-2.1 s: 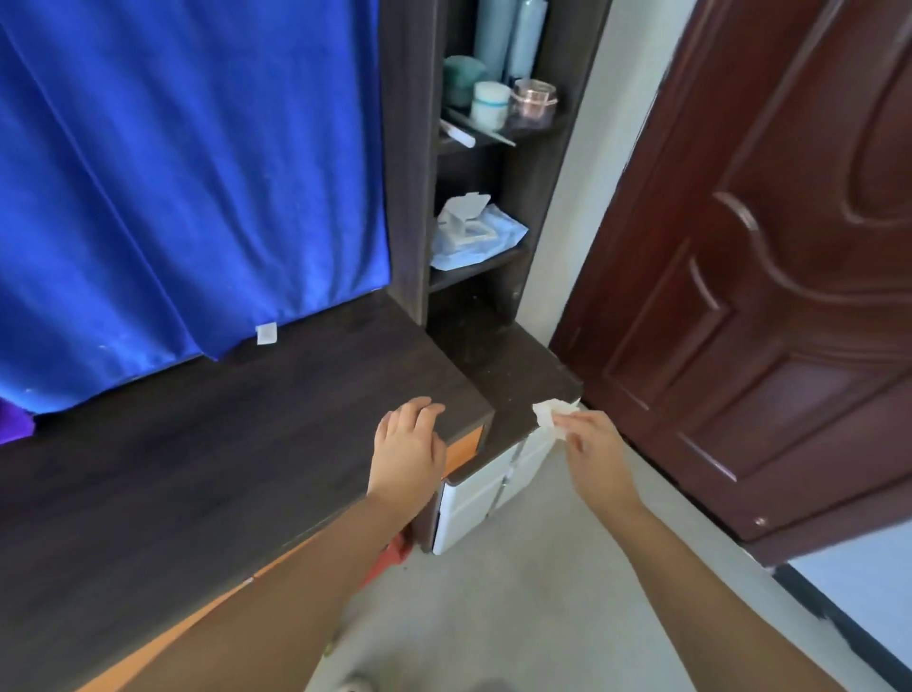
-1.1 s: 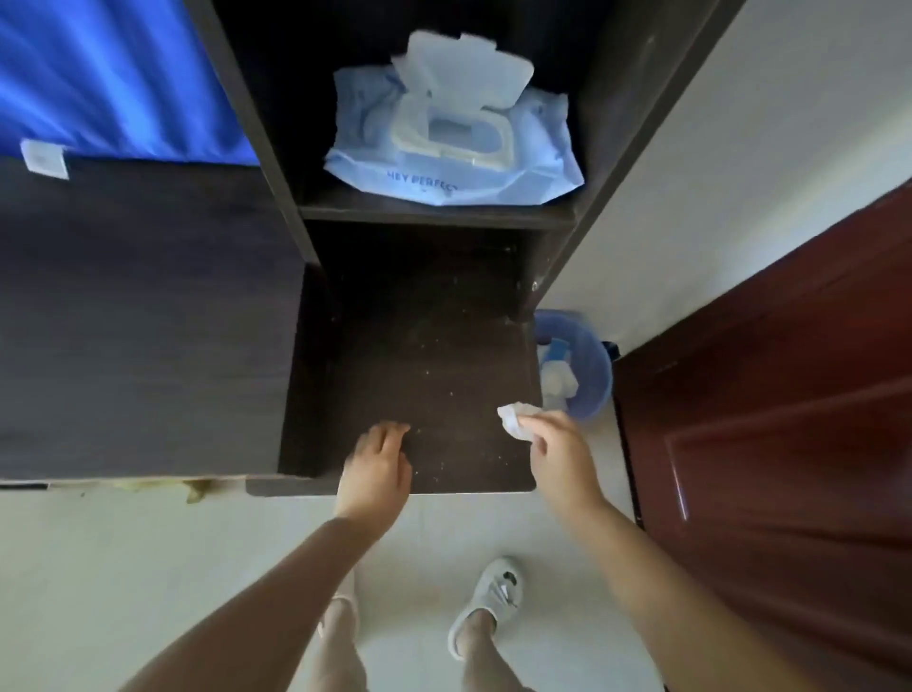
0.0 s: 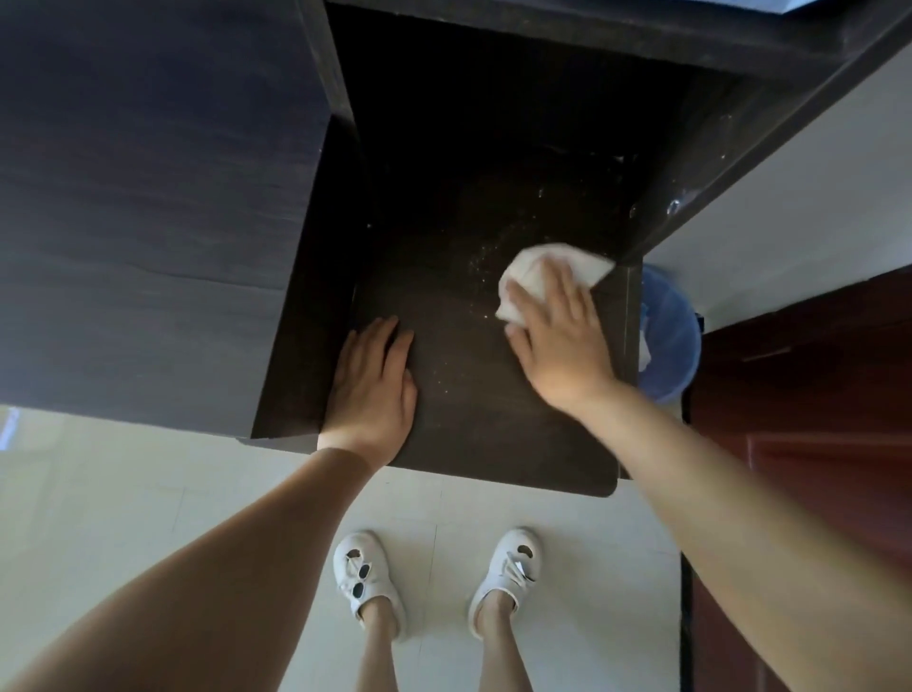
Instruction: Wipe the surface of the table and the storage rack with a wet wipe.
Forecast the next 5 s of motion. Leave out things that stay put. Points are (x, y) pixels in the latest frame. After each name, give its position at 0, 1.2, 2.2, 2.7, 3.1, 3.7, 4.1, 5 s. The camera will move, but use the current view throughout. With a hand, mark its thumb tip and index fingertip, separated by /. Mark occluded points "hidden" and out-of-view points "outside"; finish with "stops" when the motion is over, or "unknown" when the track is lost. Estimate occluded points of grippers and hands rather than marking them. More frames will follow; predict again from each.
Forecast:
white wet wipe: (549, 274) (596, 204) (523, 203) (425, 250) (448, 304) (426, 271) (374, 380) (266, 435)
left hand: (406, 366)/(398, 335) (409, 364)/(399, 334) (410, 368)/(403, 332) (411, 368)/(404, 331) (410, 368)/(403, 332) (384, 418)/(386, 376) (255, 475)/(255, 438) (219, 465)/(243, 426)
right hand: (509, 322)/(511, 281) (544, 216)/(591, 189) (472, 234)/(492, 191) (421, 307)/(403, 270) (456, 366)/(427, 326) (414, 321)/(397, 272) (365, 451)/(343, 416) (260, 483)/(228, 446)

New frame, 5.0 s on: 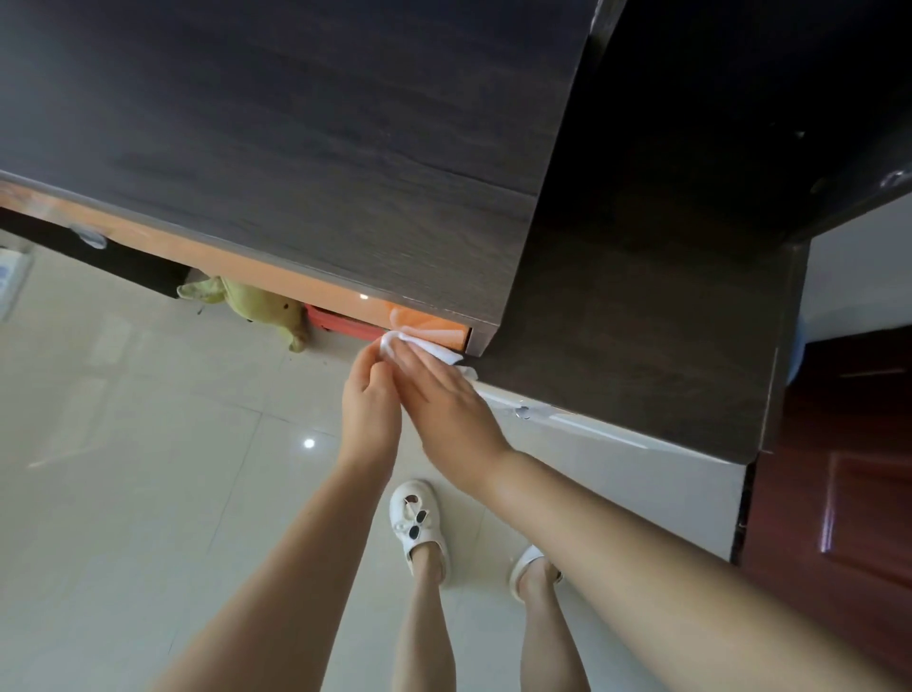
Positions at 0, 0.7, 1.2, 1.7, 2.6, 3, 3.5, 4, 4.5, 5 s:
white wet wipe: (428, 350) (543, 308) (787, 258) (780, 275) (560, 265) (563, 356) (606, 187) (617, 120) (759, 229) (788, 353)
left hand: (384, 370)/(405, 339) (527, 373)/(525, 342) (561, 327)/(550, 298) (563, 326)/(551, 297) (530, 415)/(527, 380) (561, 399)/(559, 345) (574, 296)/(561, 263) (575, 296)/(563, 264) (576, 295)/(559, 271) (631, 306)/(638, 266)
right hand: (423, 392)/(388, 355) (521, 366)/(510, 316) (722, 297)/(752, 244) (710, 306)/(741, 259) (559, 337)/(529, 289) (575, 445)/(538, 387) (576, 243)/(571, 195) (588, 168)/(585, 118) (703, 255)/(742, 216) (805, 377)/(786, 346)

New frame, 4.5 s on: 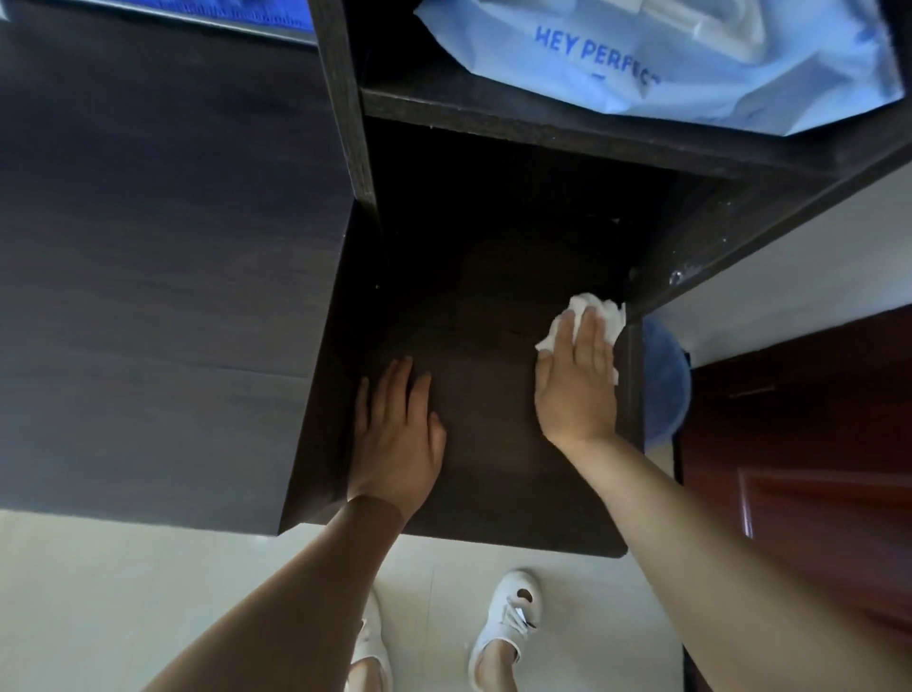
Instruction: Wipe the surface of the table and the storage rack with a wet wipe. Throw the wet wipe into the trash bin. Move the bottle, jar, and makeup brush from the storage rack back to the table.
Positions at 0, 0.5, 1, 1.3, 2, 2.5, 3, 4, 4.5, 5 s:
white wet wipe: (587, 322) (623, 454) outside outside (620, 381) (652, 394) (652, 394) hidden hidden hidden
left hand: (428, 413)/(416, 384) (466, 434)/(472, 387) (827, 490)/(824, 431) (782, 463)/(765, 426) (607, 462)/(605, 442) (724, 431)/(698, 399) outside unknown
right hand: (547, 349)/(575, 307) (643, 475)/(623, 442) outside outside (618, 391)/(618, 372) (736, 364)/(746, 330) outside unknown

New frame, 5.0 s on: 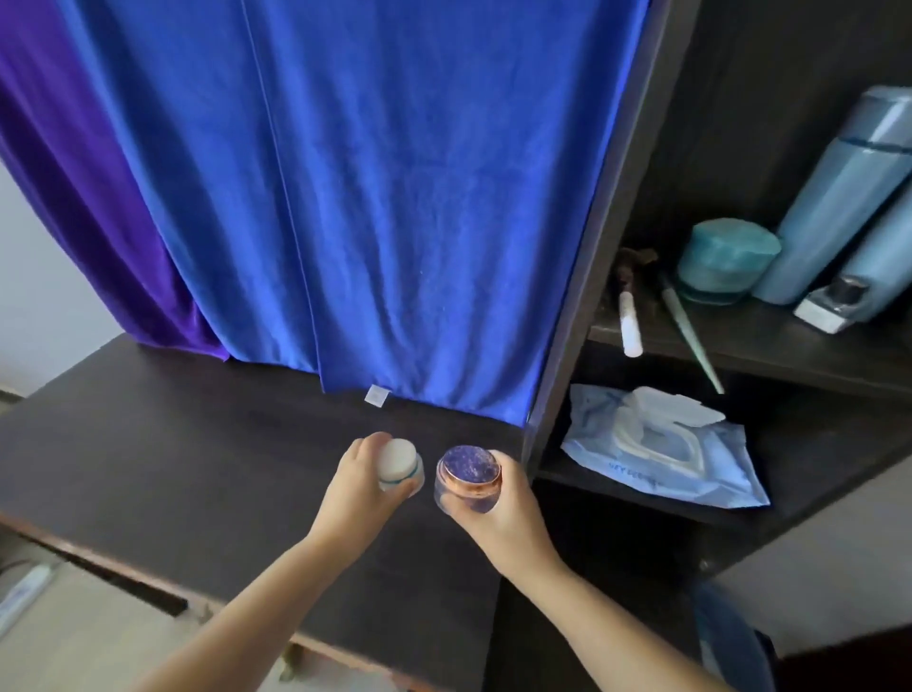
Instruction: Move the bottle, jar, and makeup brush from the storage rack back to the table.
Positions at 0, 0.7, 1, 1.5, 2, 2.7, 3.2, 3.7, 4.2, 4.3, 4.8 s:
small white jar: (399, 465) (423, 434) hidden hidden hidden (421, 433) stops
glass jar with rose-gold lid: (469, 477) (473, 449) stops
teal jar: (725, 260) (725, 260) (725, 260) (740, 247) (758, 240) (383, 423) (383, 460) (372, 454) stops
small square bottle with black cap: (832, 304) (832, 304) (832, 304) (832, 304) (869, 303) (453, 462) (431, 485) hidden hidden hidden (434, 484)
white-handled makeup brush: (627, 307) (627, 307) (627, 307) (627, 307) (627, 307) (627, 307) (627, 307) (627, 307) (649, 295) (654, 292) (681, 277)
green-handled makeup brush: (684, 325) (684, 325) (684, 325) (684, 325) (684, 325) (684, 325) (684, 325) (684, 325) (680, 329) (679, 326) (767, 301)
left hand: (425, 473)/(400, 444) (434, 444)/(425, 400) (480, 356)/(480, 327) (763, 259)/(713, 197) (787, 267)/(735, 204) (394, 446)/(386, 391) (389, 481)/(379, 431) (549, 352)/(563, 349) (631, 298)/(629, 286) (630, 299)/(628, 288) (665, 288)/(646, 295)
right hand: (436, 501)/(466, 463) (445, 460)/(501, 429) (470, 437)/(481, 403) (835, 294)/(876, 269) (839, 306)/(874, 294) (431, 471)/(448, 450) (420, 494)/(436, 474) (685, 367)/(662, 366) (674, 278)/(688, 292) (676, 282)/(686, 294) (736, 260)/(730, 265)

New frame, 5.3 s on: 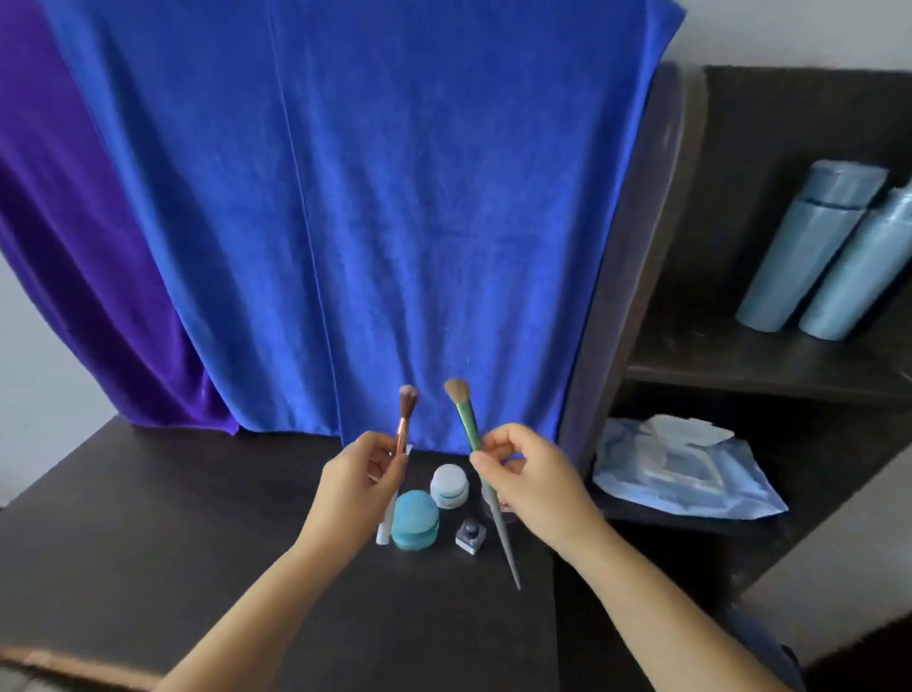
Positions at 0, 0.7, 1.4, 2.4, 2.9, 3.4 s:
white-handled makeup brush: (396, 459) (325, 505) (328, 494) stops
green-handled makeup brush: (484, 478) (355, 512) (333, 559) stops
tall blue capped bottle: (805, 245) (805, 245) (805, 245) (781, 254) (432, 331) (222, 429)
blue pump bottle: (864, 265) (864, 265) (864, 265) (893, 272) (602, 340) (301, 437)
left hand: (401, 455)/(400, 458) (332, 497)/(323, 498) (608, 345)/(611, 335) (805, 289)/(763, 246) (444, 394)/(426, 327) (227, 462)/(226, 429)
right hand: (470, 458)/(478, 459) (358, 494)/(377, 487) (690, 307)/(687, 299) (844, 296)/(885, 286) (538, 369)/(592, 338) (271, 461)/(299, 443)

